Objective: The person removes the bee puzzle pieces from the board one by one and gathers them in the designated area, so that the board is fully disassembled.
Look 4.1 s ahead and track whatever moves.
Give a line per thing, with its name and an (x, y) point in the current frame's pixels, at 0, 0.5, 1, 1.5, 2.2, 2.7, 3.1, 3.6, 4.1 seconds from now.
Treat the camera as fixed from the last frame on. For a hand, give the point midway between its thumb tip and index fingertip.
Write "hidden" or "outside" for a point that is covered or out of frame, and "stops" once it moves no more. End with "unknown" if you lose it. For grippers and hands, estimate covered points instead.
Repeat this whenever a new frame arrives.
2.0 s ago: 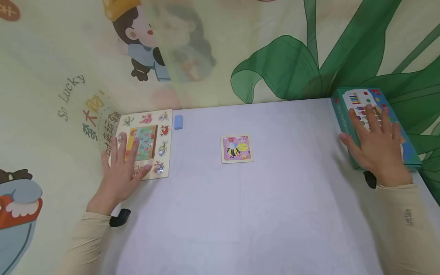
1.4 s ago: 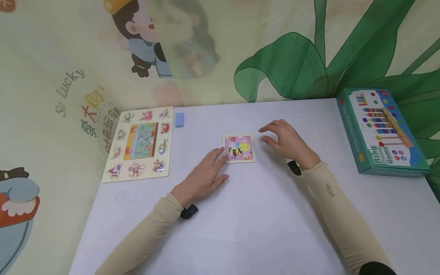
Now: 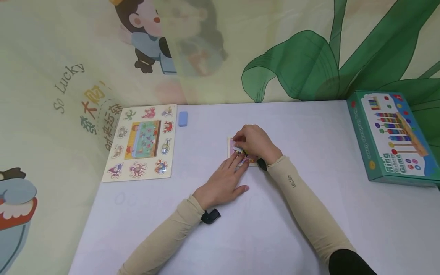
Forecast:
pink corner puzzle piece: (234, 143) (233, 142) (234, 142) (233, 142) (248, 135) (279, 126) (276, 126) stops
right hand: (233, 142) (234, 142) (234, 142) (232, 143) (250, 134) (278, 125) (277, 124) (275, 125) (269, 125)

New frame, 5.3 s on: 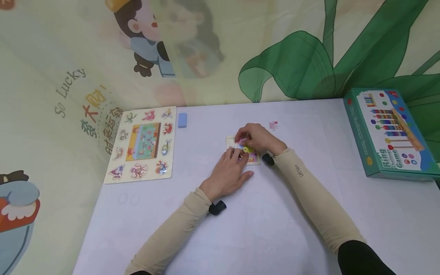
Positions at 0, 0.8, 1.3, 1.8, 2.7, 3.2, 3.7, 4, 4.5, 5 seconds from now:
pink puzzle piece with red flower: (241, 142) (241, 141) (242, 138) (245, 131) (279, 121) (288, 122) stops
right hand: (238, 143) (238, 140) (239, 138) (244, 128) (278, 122) (289, 123) (287, 124) (286, 123) (267, 130) (249, 143)

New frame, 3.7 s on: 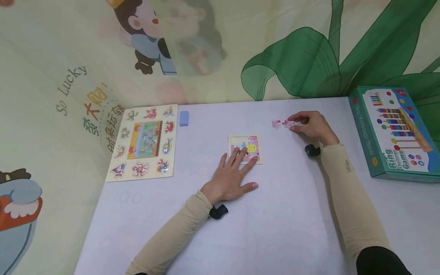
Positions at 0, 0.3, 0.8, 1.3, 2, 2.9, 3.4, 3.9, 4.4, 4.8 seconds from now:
pink and yellow corner puzzle piece: (253, 140) (253, 140) (253, 140) (253, 140) (254, 139) (253, 139) (252, 140) (259, 134) (291, 120) (303, 123)
right hand: (290, 123) (290, 122) (269, 129) (251, 142) (251, 144) (251, 141) (252, 140) (259, 133) (291, 120) (303, 121)

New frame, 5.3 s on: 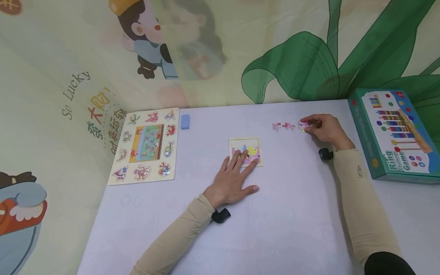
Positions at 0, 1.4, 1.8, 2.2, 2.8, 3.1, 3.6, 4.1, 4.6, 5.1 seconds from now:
pink puzzle piece with bee tail: (234, 150) (234, 150) (234, 150) (234, 150) (237, 151) (237, 150) (239, 144) (249, 143) (267, 138) (279, 138)
right hand: (304, 125) (249, 140) (241, 145) (240, 146) (239, 148) (239, 149) (240, 144) (250, 139) (268, 137) (281, 137)

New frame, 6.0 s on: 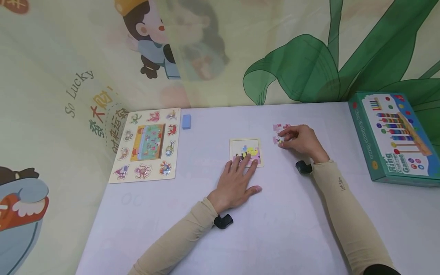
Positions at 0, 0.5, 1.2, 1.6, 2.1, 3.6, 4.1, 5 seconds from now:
puzzle piece with striped bee body: (245, 150) (245, 150) (245, 151) (246, 150) (247, 148) (262, 138) (279, 137) (292, 136)
right hand: (280, 141) (266, 140) (245, 146) (245, 147) (245, 146) (262, 132) (279, 136) (294, 136)

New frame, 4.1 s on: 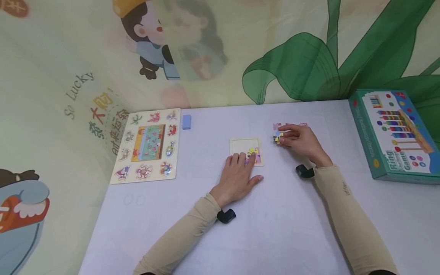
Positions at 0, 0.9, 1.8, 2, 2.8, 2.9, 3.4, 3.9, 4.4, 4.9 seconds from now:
puzzle piece with striped bee body: (278, 136) (292, 135) stops
puzzle piece with yellow bee face: (254, 151) (254, 151) (254, 151) (254, 151) (254, 151) (253, 151) (253, 152) (254, 152) (256, 149) (281, 137)
right hand: (279, 135) (294, 135) (294, 137) (293, 137) (257, 150) (256, 152) (256, 154) (257, 154) (260, 149) (285, 136)

